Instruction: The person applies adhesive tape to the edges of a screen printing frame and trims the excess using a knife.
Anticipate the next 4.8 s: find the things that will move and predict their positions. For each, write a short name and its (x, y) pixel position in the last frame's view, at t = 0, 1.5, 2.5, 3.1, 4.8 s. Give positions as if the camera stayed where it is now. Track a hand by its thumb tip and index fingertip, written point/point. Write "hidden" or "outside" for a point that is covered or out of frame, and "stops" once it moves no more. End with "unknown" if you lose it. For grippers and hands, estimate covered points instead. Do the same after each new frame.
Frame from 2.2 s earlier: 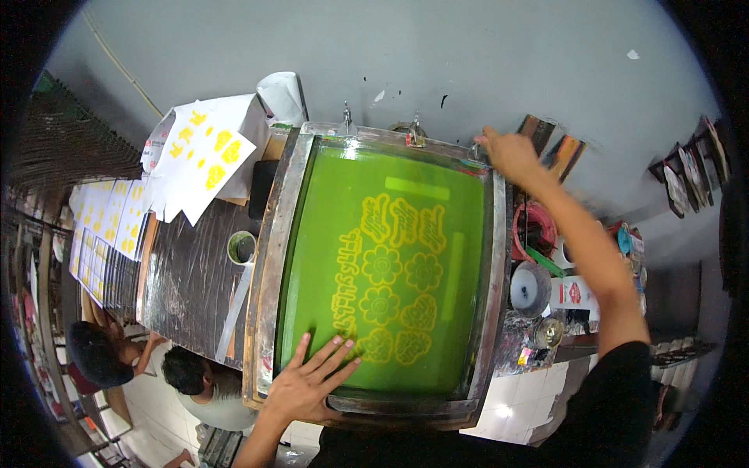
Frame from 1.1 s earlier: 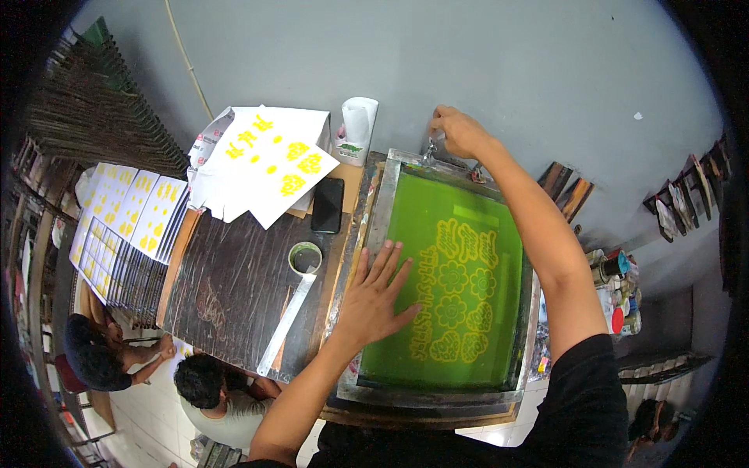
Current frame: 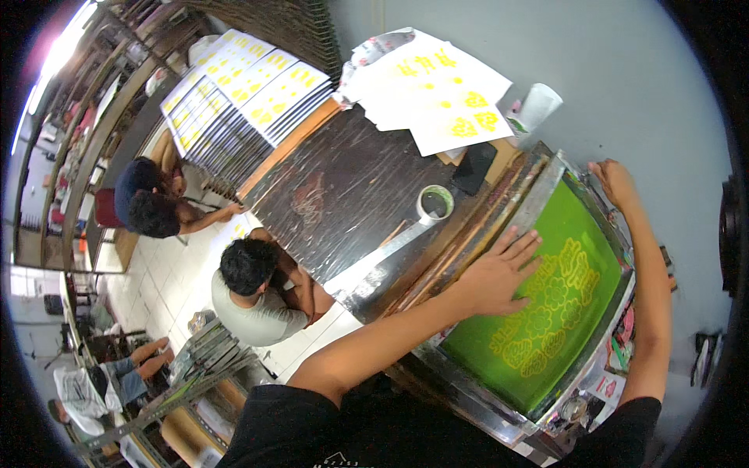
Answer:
left hand: (527, 303)/(538, 258) (518, 290)/(528, 252) (515, 286)/(525, 250) (519, 289)/(525, 253) (515, 284)/(525, 254)
right hand: (591, 165)/(602, 177) (623, 186)/(629, 200) (613, 194)/(622, 201) (623, 213)/(620, 196) (637, 236)/(641, 249)

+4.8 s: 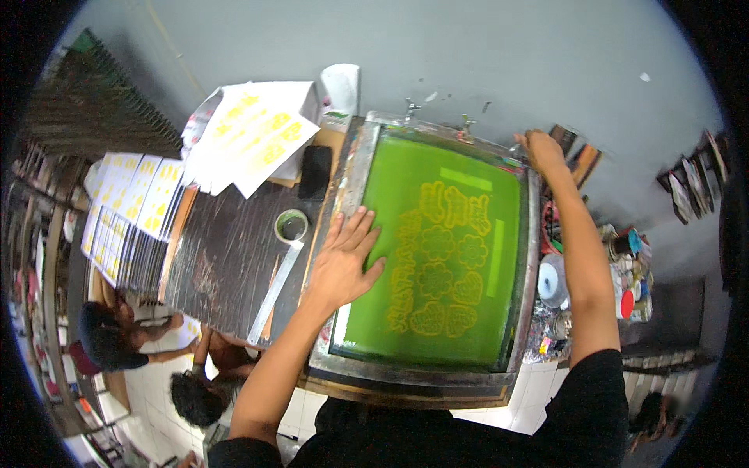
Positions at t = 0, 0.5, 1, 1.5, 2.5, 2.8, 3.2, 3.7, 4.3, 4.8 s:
right hand: (515, 134)/(529, 143) (513, 129)/(524, 131) (467, 112)/(479, 117) (409, 105)/(427, 107) (460, 116)/(477, 125) (463, 118)/(479, 131) (413, 106)/(430, 110) (413, 111)/(417, 112) (509, 134)/(521, 149) (510, 142)/(513, 144)

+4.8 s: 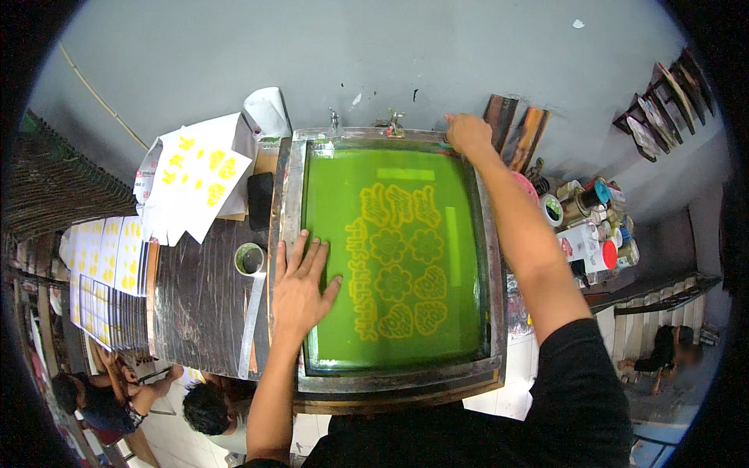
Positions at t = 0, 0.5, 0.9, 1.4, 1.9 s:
right hand: (448, 122)/(453, 124) (394, 123)/(385, 112) (390, 112)/(394, 112) (338, 115)/(345, 115) (375, 100)/(389, 95)

